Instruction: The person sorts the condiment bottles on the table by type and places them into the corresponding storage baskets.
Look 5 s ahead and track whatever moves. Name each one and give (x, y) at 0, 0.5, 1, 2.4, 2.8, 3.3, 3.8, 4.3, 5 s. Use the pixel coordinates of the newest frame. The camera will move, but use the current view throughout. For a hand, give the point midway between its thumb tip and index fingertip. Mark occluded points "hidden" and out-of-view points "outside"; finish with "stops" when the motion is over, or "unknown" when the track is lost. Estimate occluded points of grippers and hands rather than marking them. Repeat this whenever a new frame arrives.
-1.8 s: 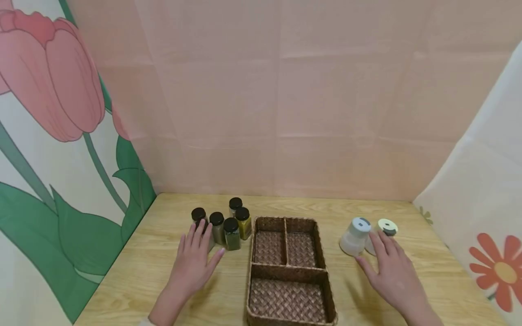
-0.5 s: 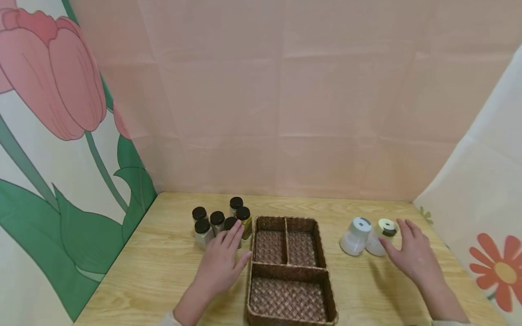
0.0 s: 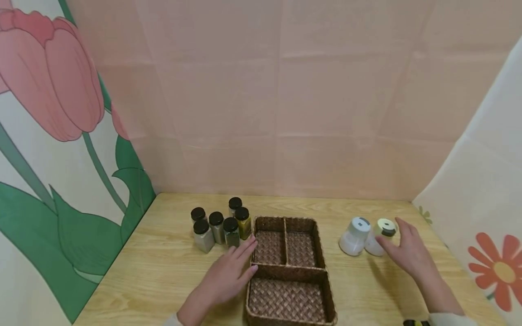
shaker bottle with yellow-green cap: (381, 235) (381, 235) (381, 237) (392, 233) (394, 232) (391, 233) (374, 237) (349, 245) (324, 255)
right hand: (402, 225) (398, 227) (396, 232) (405, 229) (406, 229) (402, 229) (384, 231) (357, 239) (331, 247)

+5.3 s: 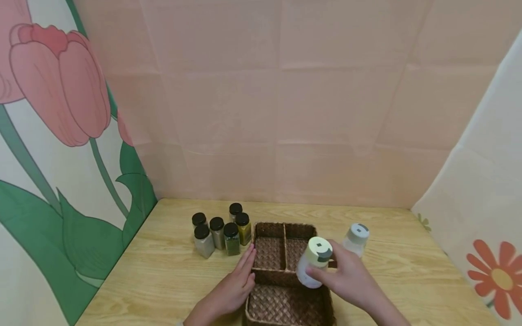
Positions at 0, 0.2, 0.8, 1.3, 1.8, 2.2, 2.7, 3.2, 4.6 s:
shaker bottle with yellow-green cap: (315, 262) (308, 265) (291, 272) (282, 281) (274, 288) (271, 291) (268, 293) stops
right hand: (322, 256) (315, 259) (298, 268) (289, 278) (281, 288) (278, 292) stops

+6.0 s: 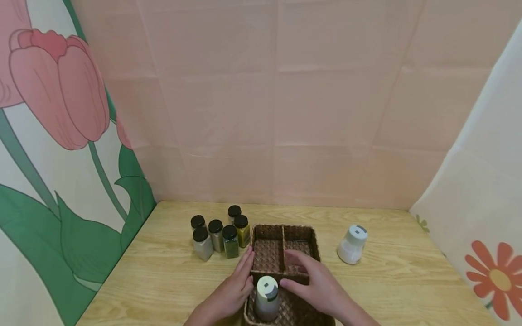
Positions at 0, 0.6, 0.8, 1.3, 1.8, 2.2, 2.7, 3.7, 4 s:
right hand: (294, 264) (309, 257) (314, 256) (326, 253) (335, 253) (341, 253) (352, 255) (371, 255) (375, 251)

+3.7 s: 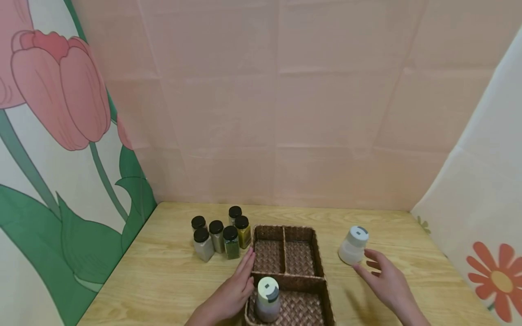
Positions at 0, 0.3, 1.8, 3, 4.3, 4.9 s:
right hand: (372, 256) (376, 252) (371, 241) stops

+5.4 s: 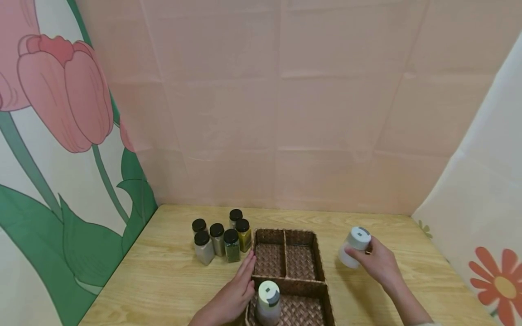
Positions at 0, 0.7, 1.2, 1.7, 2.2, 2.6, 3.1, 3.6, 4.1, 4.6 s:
shaker bottle with light blue cap: (355, 247) (353, 246) (353, 245) (350, 247) (350, 250) (347, 255) (341, 261) (337, 266) (330, 273) (324, 278)
right hand: (367, 243) (365, 240) (364, 240) (361, 242) (359, 247) (357, 251) (350, 258) (343, 262) (338, 267) (330, 273)

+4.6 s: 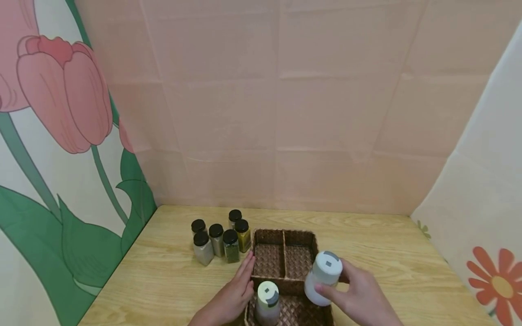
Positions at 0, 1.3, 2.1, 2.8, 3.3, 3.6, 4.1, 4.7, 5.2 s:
shaker bottle with light blue cap: (323, 278) (309, 290) (306, 296) (304, 299) (303, 300) stops
right hand: (329, 273) (315, 287) (316, 290) (313, 295) (312, 297) stops

